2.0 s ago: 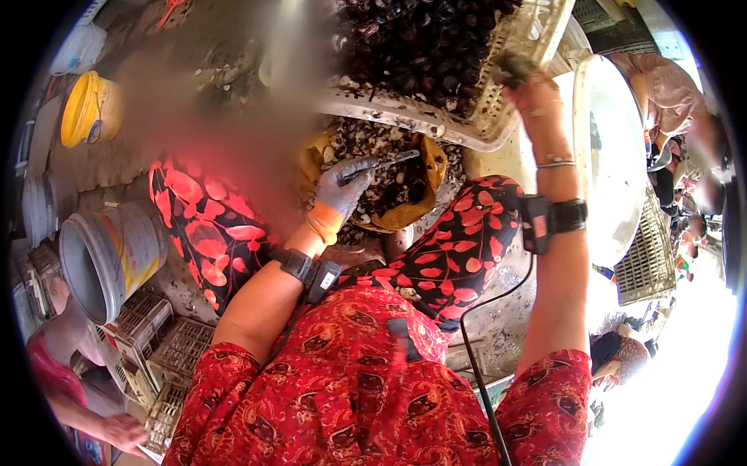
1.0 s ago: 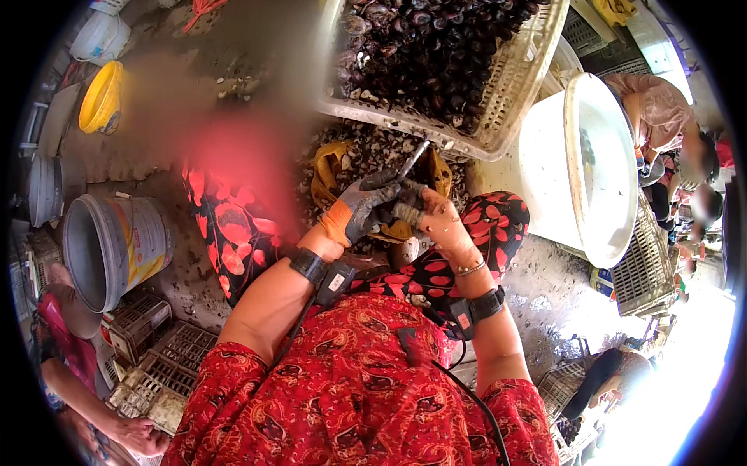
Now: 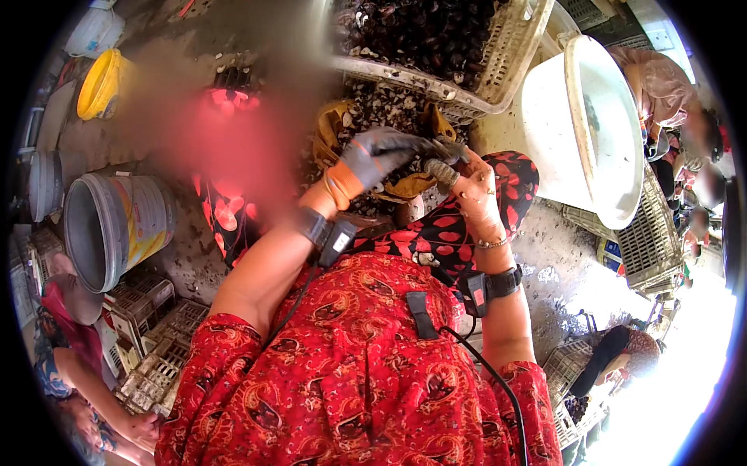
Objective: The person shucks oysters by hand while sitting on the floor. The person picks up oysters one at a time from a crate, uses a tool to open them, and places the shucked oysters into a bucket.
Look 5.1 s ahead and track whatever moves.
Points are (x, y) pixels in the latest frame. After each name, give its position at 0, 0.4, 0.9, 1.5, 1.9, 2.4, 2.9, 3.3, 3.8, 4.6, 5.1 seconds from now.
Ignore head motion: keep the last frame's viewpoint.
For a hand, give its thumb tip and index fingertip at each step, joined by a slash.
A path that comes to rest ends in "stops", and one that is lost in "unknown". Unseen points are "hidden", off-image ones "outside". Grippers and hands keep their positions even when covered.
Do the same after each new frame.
small metal peeling knife: (430, 144) (409, 130) (443, 153) (400, 119) (420, 144) (437, 143) (424, 126) (427, 137) (410, 120) (425, 132) (423, 145)
round water chestnut: (446, 153) (447, 154) (442, 162) (444, 160) (450, 157) (423, 166) (427, 149) (458, 148) (448, 148) (457, 141) (415, 181)
left hand: (402, 152)/(407, 135) (389, 142)/(399, 128) (414, 159)/(426, 151) (385, 136)/(390, 123) (385, 147)/(400, 132) (429, 167)/(431, 140) (403, 140)/(411, 132) (396, 142)/(414, 130) (388, 134)/(391, 125) (397, 142)/(405, 128) (404, 152)/(408, 146)
right hand: (435, 174)/(438, 153) (436, 169)/(437, 149) (426, 173)/(430, 150) (428, 176)/(438, 147) (445, 171)/(454, 143) (416, 184)/(416, 164) (431, 158)/(432, 147) (479, 143)/(460, 139) (471, 141)/(450, 135) (451, 152)/(460, 130) (410, 194)/(409, 177)

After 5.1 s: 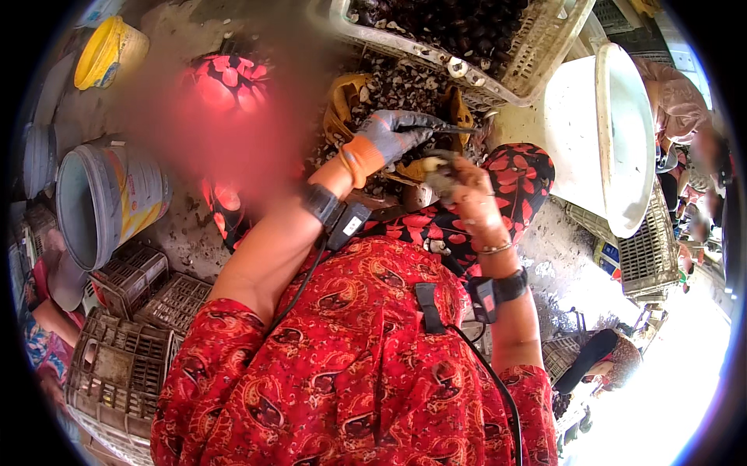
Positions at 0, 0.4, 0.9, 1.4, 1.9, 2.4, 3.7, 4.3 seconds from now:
small metal peeling knife: (447, 129) (441, 111) (427, 103) (421, 95) (481, 145) (433, 107) (418, 103) (441, 115)
round water chestnut: (435, 165) (465, 145) (459, 144) (472, 139) (469, 149) (462, 135) (469, 139) (455, 136)
left hand: (426, 135)/(430, 129) (415, 117)/(425, 107) (405, 114)/(416, 98) (400, 103)/(406, 90) (436, 139)/(462, 131) (426, 124)/(438, 110) (406, 116)/(411, 103) (419, 119)/(433, 108)
right hand: (429, 179)/(429, 161) (456, 154)/(463, 132) (451, 155)/(462, 126) (477, 145)/(469, 125) (492, 145)/(483, 128) (471, 139)/(473, 123) (477, 145)/(474, 126) (466, 142)/(465, 129)

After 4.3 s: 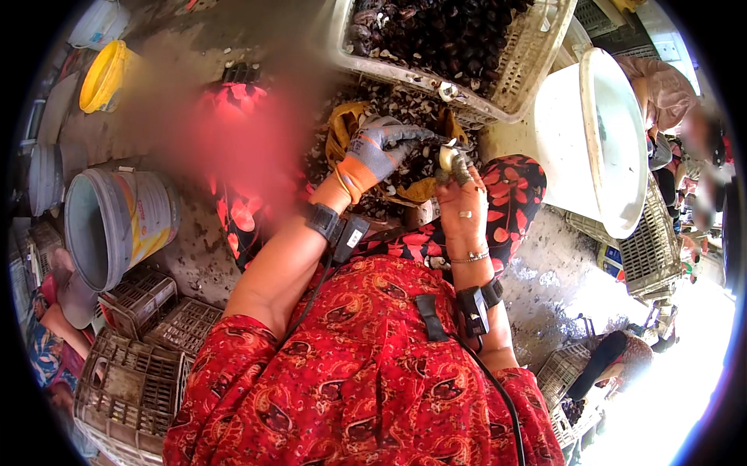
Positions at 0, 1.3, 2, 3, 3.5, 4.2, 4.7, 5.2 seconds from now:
small metal peeling knife: (434, 139) (452, 151) (441, 140) (458, 157) (450, 152) (412, 140) (412, 110) (418, 111)
left hand: (414, 143)/(426, 132) (422, 153)/(430, 140) (421, 150)/(430, 138) (424, 152)/(435, 142) (423, 155)/(432, 141) (401, 147)/(406, 137) (396, 129)/(394, 119) unknown
right hand: (460, 162)/(458, 150) (468, 166)/(466, 150) (468, 163)/(462, 150) (463, 166)/(460, 151) (463, 167)/(458, 151) (470, 172)/(459, 156) (472, 74)/(465, 63) (426, 58)/(439, 54)

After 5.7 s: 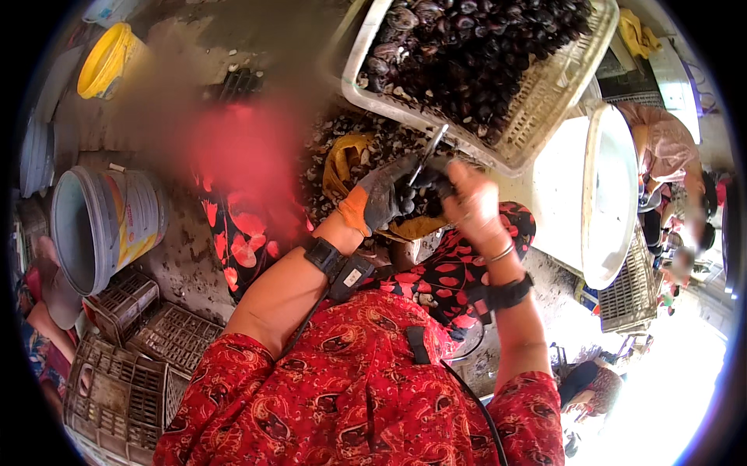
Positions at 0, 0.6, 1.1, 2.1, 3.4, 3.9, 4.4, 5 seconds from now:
small metal peeling knife: (428, 151) (432, 166) (461, 209) (429, 173) (446, 191) (422, 186) (415, 168) (382, 170)
round water chestnut: (437, 181) (437, 197) (461, 210) (456, 215) (436, 206) hidden hidden hidden
round water chestnut: hidden hidden hidden hidden hidden (447, 205) (468, 195) (435, 207)
left hand: (409, 166)/(422, 167) (411, 179)/(417, 169) (425, 195)/(437, 184) (406, 181)/(416, 172) (426, 204)/(432, 189) (397, 183)/(406, 175) (397, 177)/(407, 162) (389, 175)/(397, 160)
right hand: (448, 186)/(443, 164) (423, 209)/(437, 189) (443, 217)/(449, 197) (445, 229)/(454, 204) (428, 225)/(436, 207) (434, 213)/(441, 201) (454, 195)/(464, 189) (417, 225)/(429, 212)

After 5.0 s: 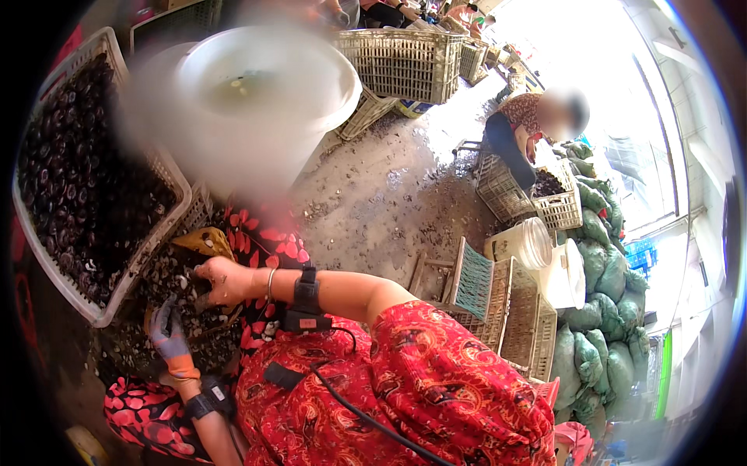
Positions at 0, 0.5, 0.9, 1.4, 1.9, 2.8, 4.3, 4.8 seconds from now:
small metal peeling knife: (169, 315) (163, 313) (165, 311) (169, 297) (174, 280) (189, 275) (180, 275) (172, 280)
round water chestnut: (200, 287) (191, 284) (185, 281) (192, 277) (199, 272) (200, 269) (198, 272) (195, 272)
left hand: (173, 311)/(166, 298) (167, 312)/(163, 300) (172, 309)/(168, 296) (169, 308)/(165, 296) (175, 306)/(170, 291) (186, 300)/(180, 286) (183, 299)/(173, 287) (177, 300)/(170, 290)
right hand: (208, 310)/(203, 292) (188, 309)/(187, 285) (189, 303)/(196, 282) (197, 292)/(192, 278) (207, 264)/(198, 263) (202, 268)/(195, 261) (201, 269)/(193, 267) (201, 269)/(193, 269)

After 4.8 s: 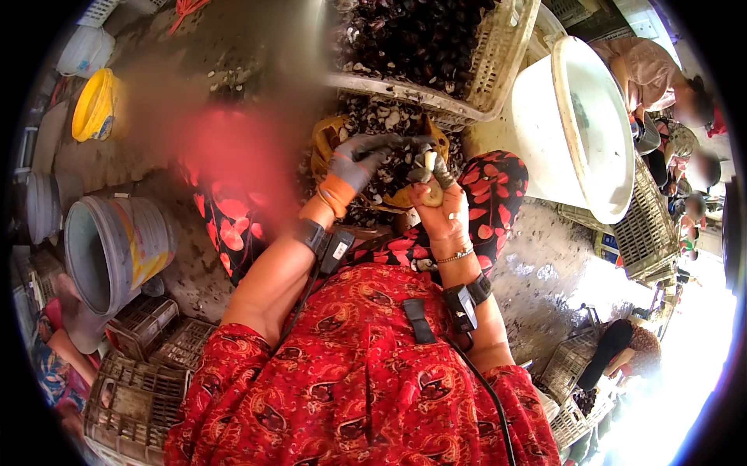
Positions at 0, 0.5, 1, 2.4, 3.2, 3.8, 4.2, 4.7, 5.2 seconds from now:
small metal peeling knife: (410, 140) (407, 140) (408, 145) (384, 113) (413, 141) (450, 169) (414, 147) (392, 127) (419, 147)
round water chestnut: hidden hidden hidden (423, 68) (438, 158) (443, 165) (435, 159) (443, 164) (449, 152)
left hand: (391, 154)/(396, 141) (389, 155)/(399, 140) (398, 162)/(405, 149) (370, 134)/(372, 122) (391, 156)/(397, 140) (404, 163)/(414, 152) (398, 161)/(408, 148) (381, 147)/(382, 132) (388, 156)/(395, 142)
right hand: (439, 167)/(432, 158) (434, 166)/(436, 150) (436, 167)/(428, 154) (419, 63)/(419, 60) (424, 172)/(430, 154) (426, 180)/(429, 157) (429, 177)/(434, 155) (431, 176)/(440, 153) (446, 162)/(454, 149)

